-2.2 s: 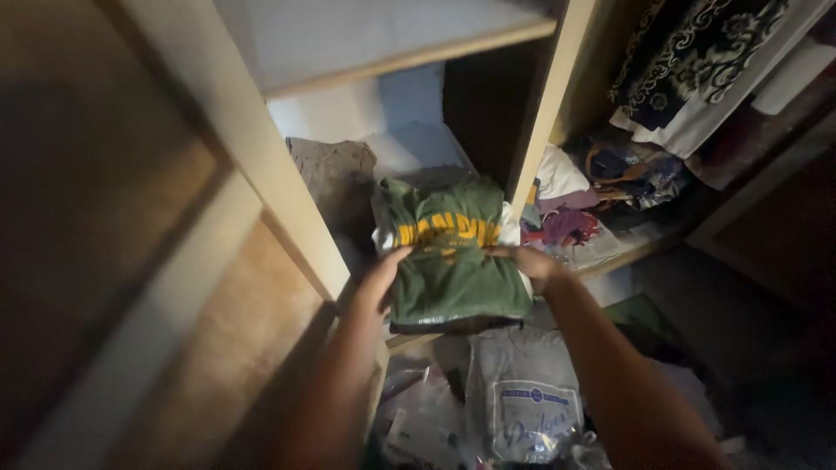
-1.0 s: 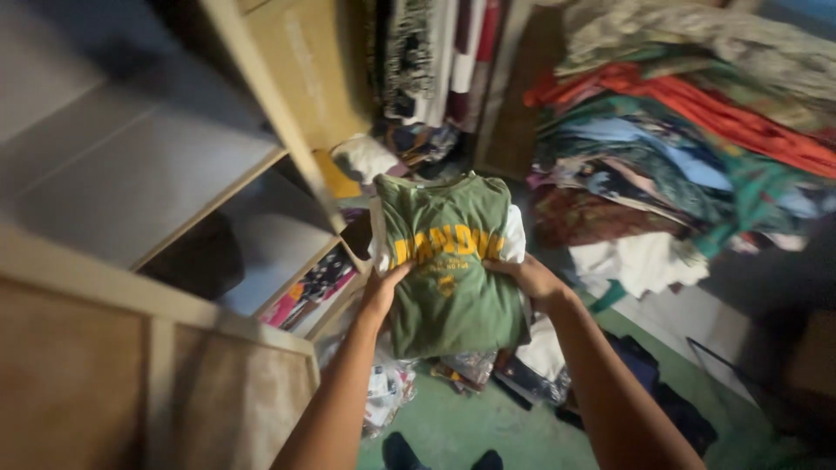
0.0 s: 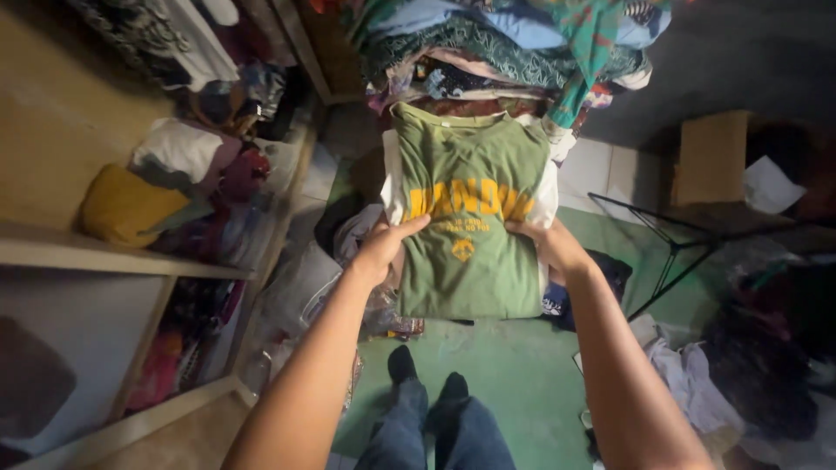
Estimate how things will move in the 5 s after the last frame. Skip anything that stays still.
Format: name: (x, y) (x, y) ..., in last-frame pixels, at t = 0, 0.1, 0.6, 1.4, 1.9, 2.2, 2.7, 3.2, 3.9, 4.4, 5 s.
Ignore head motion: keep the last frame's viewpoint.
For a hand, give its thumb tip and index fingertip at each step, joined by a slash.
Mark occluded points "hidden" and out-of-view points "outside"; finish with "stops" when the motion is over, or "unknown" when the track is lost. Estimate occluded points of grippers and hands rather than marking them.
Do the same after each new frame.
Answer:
folded shirt stack with green printed T-shirt on top: (468, 214) (471, 221) (461, 249) (454, 276) (454, 278) (450, 271) (454, 274) (455, 274) (450, 255) (432, 244) (432, 244)
left hand: (425, 219)/(426, 205) (426, 230)/(431, 219) (426, 252)/(424, 234) (430, 281)/(425, 269) (435, 283)/(410, 264) (443, 276)/(438, 254) (458, 278)/(451, 257) (459, 277)/(454, 258) (446, 267)/(441, 248) (414, 233)/(408, 217) (317, 186)/(307, 170)
right hand: (509, 227)/(501, 206) (511, 235)/(505, 220) (491, 264)/(485, 256) (472, 287)/(473, 282) (481, 291)/(503, 281) (451, 268)/(456, 252) (463, 271)/(470, 259) (465, 272)/(473, 260) (456, 259)/(465, 244) (449, 239)/(452, 227) (405, 173)/(399, 160)

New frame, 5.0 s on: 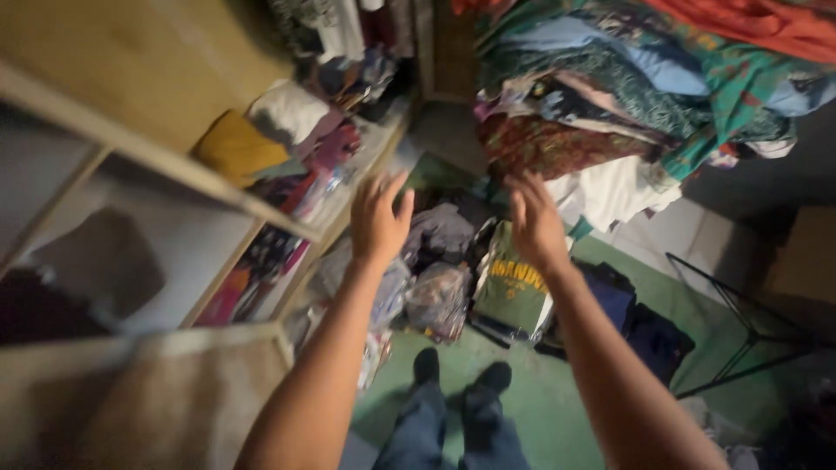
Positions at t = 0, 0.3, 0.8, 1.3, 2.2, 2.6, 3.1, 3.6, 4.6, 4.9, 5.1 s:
folded beige shorts: (98, 268) (98, 268) (98, 268) (98, 268) (98, 268) (98, 268) outside (41, 310) (2, 348) (22, 362) (17, 349)
left hand: (411, 192)/(403, 171) (322, 185)/(307, 162) (178, 309)/(151, 292) (110, 369)/(69, 361) (122, 329)/(106, 328) (100, 317)/(69, 322) (57, 308)/(31, 313) (114, 328)/(108, 312) outside/(19, 359) outside/(17, 359) (3, 389)/(26, 364)
right hand: (515, 195)/(509, 178) (461, 168)/(452, 148) (311, 214)/(300, 197) (191, 265)/(184, 248) (82, 314)/(89, 288) (78, 321)/(79, 299) (70, 319)/(77, 296) (111, 276)/(115, 299) outside (2, 347)/outside (94, 315)/(110, 308)

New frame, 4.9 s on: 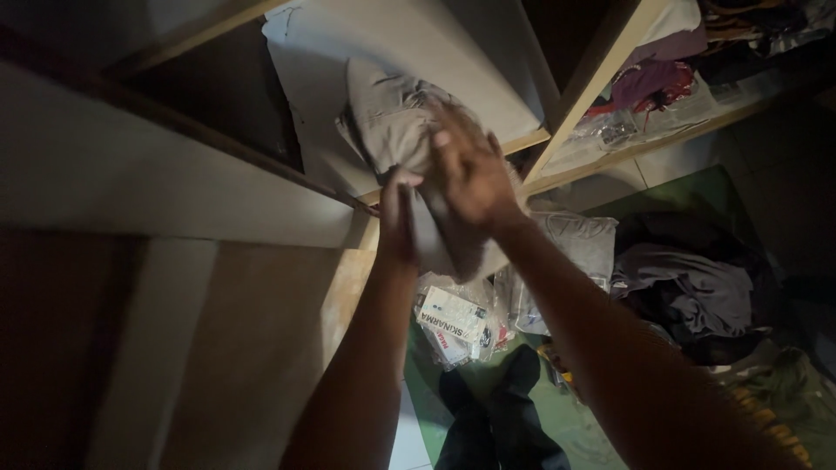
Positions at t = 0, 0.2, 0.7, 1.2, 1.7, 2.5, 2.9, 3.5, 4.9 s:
folded beige shorts: (425, 163) (409, 143) (478, 192) (616, 217) outside outside outside outside outside
left hand: (404, 171)/(432, 161) (399, 174)/(420, 165) (413, 195)/(426, 192) (524, 179)/(500, 161) (727, 275)/(705, 239) outside outside outside outside
right hand: (446, 145)/(440, 113) (483, 168)/(468, 163) (513, 158)/(487, 158) (614, 212)/(630, 188) (811, 351)/outside outside outside outside outside

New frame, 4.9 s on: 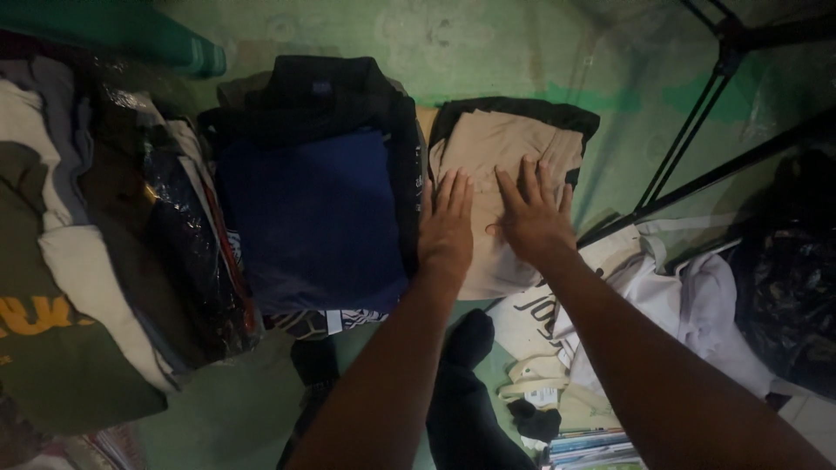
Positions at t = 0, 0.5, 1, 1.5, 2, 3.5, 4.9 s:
folded beige shorts: (507, 198) (518, 157) (518, 157) (518, 157) (518, 157) hidden hidden
left hand: (468, 221)/(468, 178) (454, 223)/(441, 151) unknown
right hand: (493, 225)/(500, 168) (503, 200)/(526, 141) unknown

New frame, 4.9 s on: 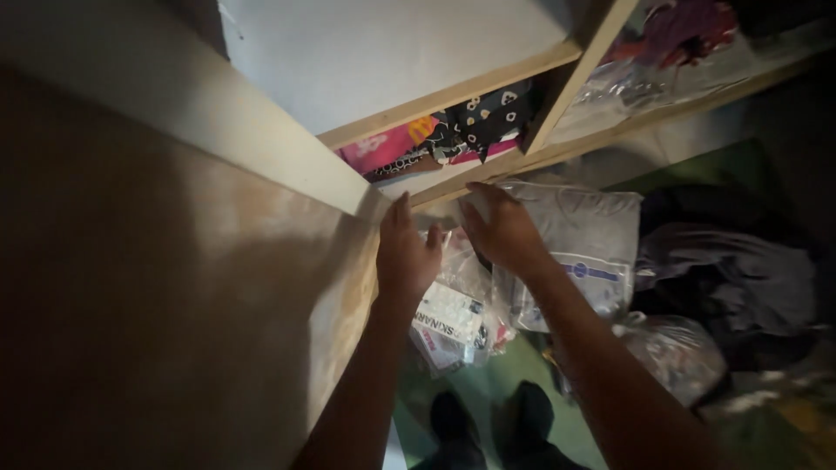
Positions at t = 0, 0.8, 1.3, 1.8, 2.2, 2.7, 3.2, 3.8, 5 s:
folded cloth stack with pink floral fabric on top: (389, 146) (382, 128) (390, 115) (379, 123) (382, 117) (395, 126) (408, 125) (412, 134) (412, 148)
left hand: (439, 228)/(404, 191) (401, 123)/(394, 93) (404, 102)/(396, 75) (395, 115)/(390, 89) (398, 95)/(397, 76) (421, 137)/(415, 103) (423, 152)/(427, 122) (426, 162)/(421, 121) (438, 179)/(428, 135)
right hand: (465, 204)/(471, 182) (427, 166)/(426, 144) (419, 156)/(417, 146) (426, 142)/(418, 141) (426, 142)/(421, 136) (440, 134)/(415, 125) (474, 108)/(446, 103) (483, 141)/(521, 90) (483, 79)/(488, 65)

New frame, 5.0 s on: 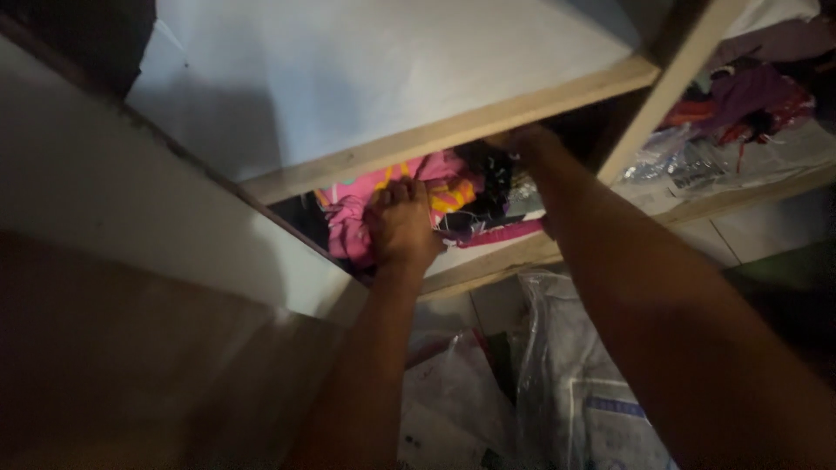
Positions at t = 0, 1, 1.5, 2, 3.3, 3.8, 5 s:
folded cloth stack with pink floral fabric on top: (396, 202) (458, 216) (450, 239) (490, 272) (523, 300) (535, 286) (560, 390)
left hand: (437, 240)/(415, 184) (496, 276)/(481, 220) (547, 359)/(488, 284) (448, 286)/(417, 295) (450, 277)/(512, 274) (406, 291)/(480, 279) (513, 376)/(497, 330)
right hand: (476, 120)/(479, 106) (530, 135)/(491, 160) (521, 184)/(487, 201) (558, 241)/(522, 250) (589, 285)/(564, 288) (597, 278)/(578, 283) (630, 401)/(604, 371)

